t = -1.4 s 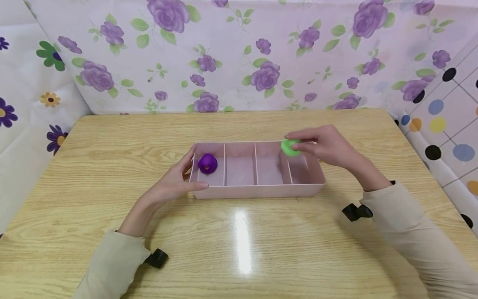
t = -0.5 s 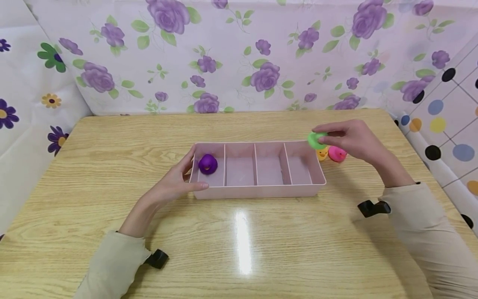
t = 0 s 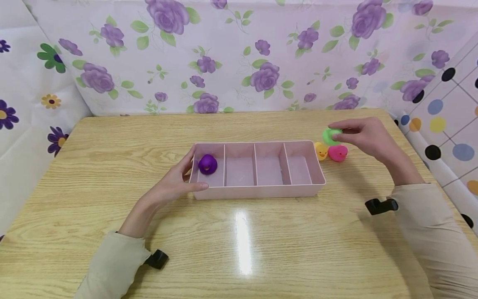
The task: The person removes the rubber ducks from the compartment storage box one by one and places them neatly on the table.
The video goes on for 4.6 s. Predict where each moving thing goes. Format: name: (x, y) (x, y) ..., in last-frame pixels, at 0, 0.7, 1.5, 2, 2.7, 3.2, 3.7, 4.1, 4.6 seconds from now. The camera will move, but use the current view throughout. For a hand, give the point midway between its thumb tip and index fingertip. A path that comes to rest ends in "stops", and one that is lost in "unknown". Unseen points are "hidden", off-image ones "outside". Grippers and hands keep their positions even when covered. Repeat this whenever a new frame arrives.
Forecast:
green rubber duck: (332, 137) (348, 140) (359, 147) (359, 151) stops
right hand: (326, 133) (344, 133) (353, 141) (353, 146) (350, 148) (354, 135) (343, 131) (327, 133) (307, 139)

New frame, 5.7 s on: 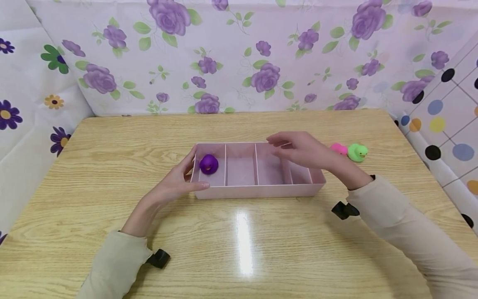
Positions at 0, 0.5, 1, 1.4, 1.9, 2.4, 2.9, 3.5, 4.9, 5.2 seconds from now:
purple rubber duck: (208, 164) (208, 164) (208, 164) (208, 164) (208, 165) (208, 165) (207, 165) (207, 165) (218, 159) (230, 155)
right hand: (267, 146) (246, 150) (224, 144) (207, 152) (200, 160) (201, 165) (201, 166) (199, 163) (213, 156) (224, 151)

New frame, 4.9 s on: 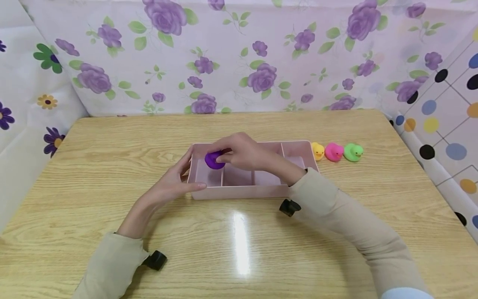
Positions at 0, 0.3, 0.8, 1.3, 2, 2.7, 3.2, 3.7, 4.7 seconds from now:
purple rubber duck: (215, 159) (226, 156) (244, 149) (262, 144) (291, 138) (314, 133) (334, 133) (350, 133) (373, 145)
right hand: (209, 157) (221, 152) (239, 147) (258, 141) (287, 135) (309, 129) (328, 129) (344, 130) (367, 140)

